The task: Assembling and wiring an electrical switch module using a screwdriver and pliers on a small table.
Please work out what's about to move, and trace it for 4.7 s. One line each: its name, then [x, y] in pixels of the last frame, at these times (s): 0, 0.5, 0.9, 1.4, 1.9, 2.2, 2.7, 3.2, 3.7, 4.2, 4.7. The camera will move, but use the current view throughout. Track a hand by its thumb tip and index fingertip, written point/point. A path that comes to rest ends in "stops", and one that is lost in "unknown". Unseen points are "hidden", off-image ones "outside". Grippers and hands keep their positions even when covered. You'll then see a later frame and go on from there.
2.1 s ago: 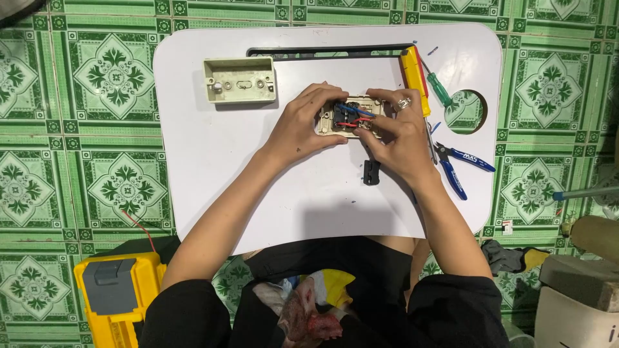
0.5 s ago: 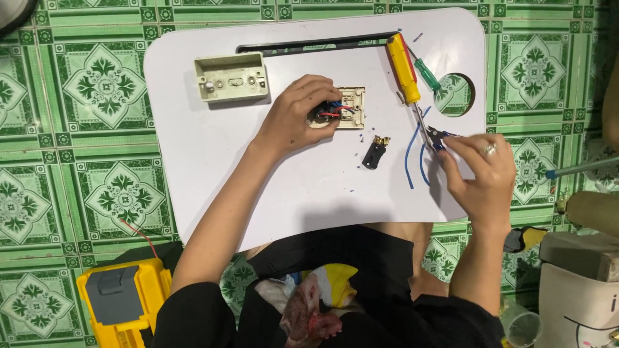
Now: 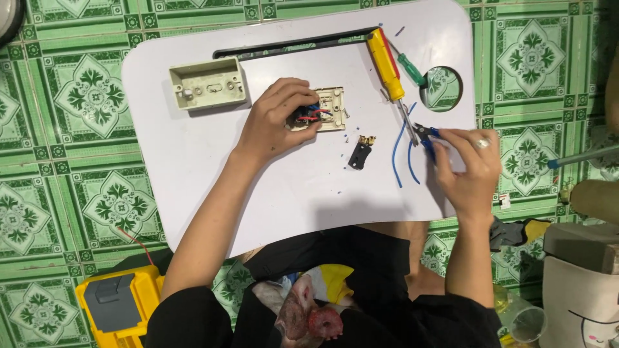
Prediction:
cream switch plate with wired black modules: [318, 110] [314, 116] [313, 115] [309, 120] [313, 117] [315, 116] [319, 114] [314, 115] [308, 117] [308, 110] [313, 108]
large yellow and red screwdriver: [389, 73] [382, 70] [401, 38] [248, 47] [228, 54] [240, 50] [273, 39] [246, 53] [269, 42] [415, 78] [413, 88]
left hand: [323, 121]/[318, 102] [318, 126]/[312, 106] [312, 125]/[311, 106] [315, 124]/[313, 102] [322, 127]/[317, 101] [324, 125]/[317, 104] [323, 128]/[315, 104] [326, 131]/[313, 117] [324, 130]/[315, 94] [315, 106]/[301, 78] [314, 106]/[307, 96]
right hand: [437, 138]/[439, 132] [377, 86]/[394, 58] [398, 60]/[403, 23] [248, 68]/[232, 25] [222, 72]/[216, 37] [228, 67]/[233, 28] [260, 50]/[266, 12] [236, 70]/[243, 33] [256, 56]/[267, 15] [412, 80]/[442, 56] [407, 89]/[440, 61]

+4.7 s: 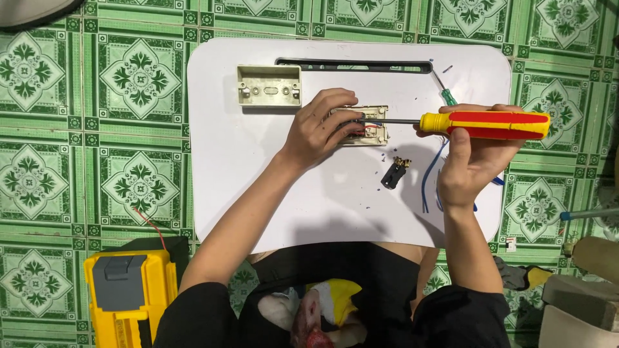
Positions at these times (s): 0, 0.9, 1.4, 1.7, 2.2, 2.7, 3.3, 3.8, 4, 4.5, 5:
large yellow and red screwdriver: [466, 124] [433, 122] [440, 121] [427, 117] [410, 129] [408, 123] [422, 117] [463, 87] [444, 78] [402, 104] [398, 102]
left hand: [362, 125]/[359, 115] [365, 127]/[362, 111] [359, 137]/[365, 117] [356, 138]/[362, 117] [354, 140]/[361, 123] [354, 141]/[362, 121] [355, 139]/[366, 119] [358, 132]/[365, 114] [357, 130]/[364, 113] [357, 129]/[364, 112] [352, 127]/[358, 104]
right hand: [460, 124]/[500, 105] [383, 125]/[382, 103] [397, 132]/[395, 115] [386, 131]/[386, 112] [371, 138]/[370, 131] [369, 134]/[373, 127] [376, 128]/[375, 122] [410, 122]/[411, 116] [413, 120]/[413, 114] [409, 143]/[413, 132] [396, 157]/[398, 150]

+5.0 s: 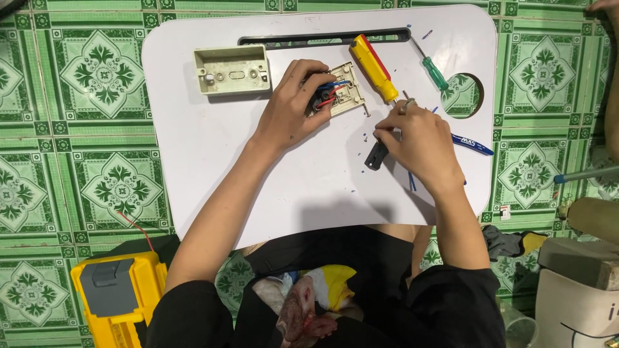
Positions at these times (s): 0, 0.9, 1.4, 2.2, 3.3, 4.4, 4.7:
left hand: [331, 105]/[334, 80] [332, 107]/[334, 81] [331, 108]/[335, 80] [330, 106]/[330, 82] [327, 105]/[332, 80] [322, 102]/[339, 82] [318, 102]/[337, 74]
right hand: [381, 135]/[384, 127] [353, 112]/[344, 105] [344, 102]/[342, 82] [342, 109]/[331, 86] [359, 122]/[353, 74] [362, 108]/[359, 99] [358, 103]/[352, 91]

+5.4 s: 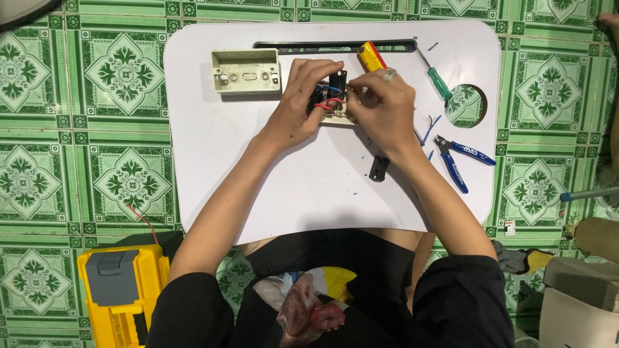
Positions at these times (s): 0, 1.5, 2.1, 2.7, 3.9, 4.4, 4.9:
right hand: [352, 95]/[349, 84] [353, 92]/[361, 82] [349, 101]/[360, 86] [348, 91]/[350, 79] [339, 96]/[350, 87] [348, 93]/[358, 84] [353, 95]/[350, 79]

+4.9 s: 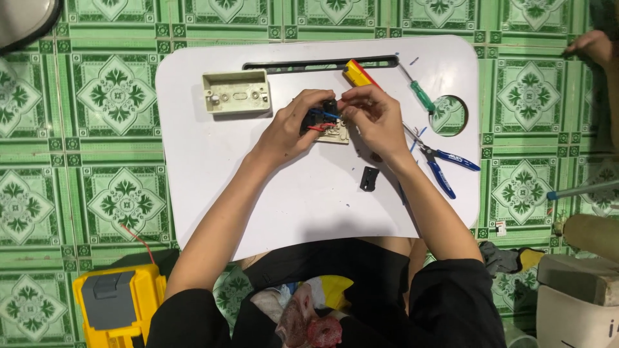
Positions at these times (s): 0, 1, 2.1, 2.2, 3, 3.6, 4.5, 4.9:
cream switch plate with wired black modules: [326, 123] [329, 119] [326, 114] [326, 114] [324, 118] [324, 118] [329, 102] [333, 103]
left hand: [325, 124]/[331, 94] [327, 116]/[328, 73] [328, 115]/[333, 74] [327, 115]/[333, 73] [326, 136]/[334, 80] [327, 134]/[333, 83] [325, 120]/[322, 92] [322, 123]/[325, 92]
right hand: [345, 110]/[341, 95] [258, 226]/[233, 239] [328, 105]/[329, 93] [329, 105]/[329, 93] [333, 103]/[335, 90] [337, 102]/[341, 93] [341, 108]/[341, 99] [346, 106]/[342, 99]

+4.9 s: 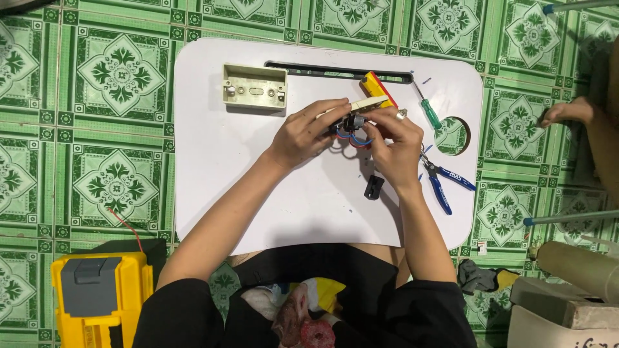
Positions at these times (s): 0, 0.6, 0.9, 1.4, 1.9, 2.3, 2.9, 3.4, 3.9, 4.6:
cream switch plate with wired black modules: [354, 116] [355, 114] [355, 115] [354, 112] [352, 110] [350, 108] [349, 107] [350, 107] [346, 106] [345, 102]
left hand: [343, 135]/[350, 105] [341, 128]/[349, 106] [341, 125]/[350, 105] [334, 129]/[353, 102] [335, 123]/[357, 100] [337, 121]/[357, 104] stops
right hand: [365, 120]/[362, 113] [374, 114]/[368, 108] [367, 119]/[363, 112] [366, 118]/[363, 109] [362, 115]/[362, 106] [363, 114]/[361, 105] [362, 112]/[360, 106] [360, 111]/[360, 102] [354, 112]/[353, 100] [354, 109]/[358, 96]

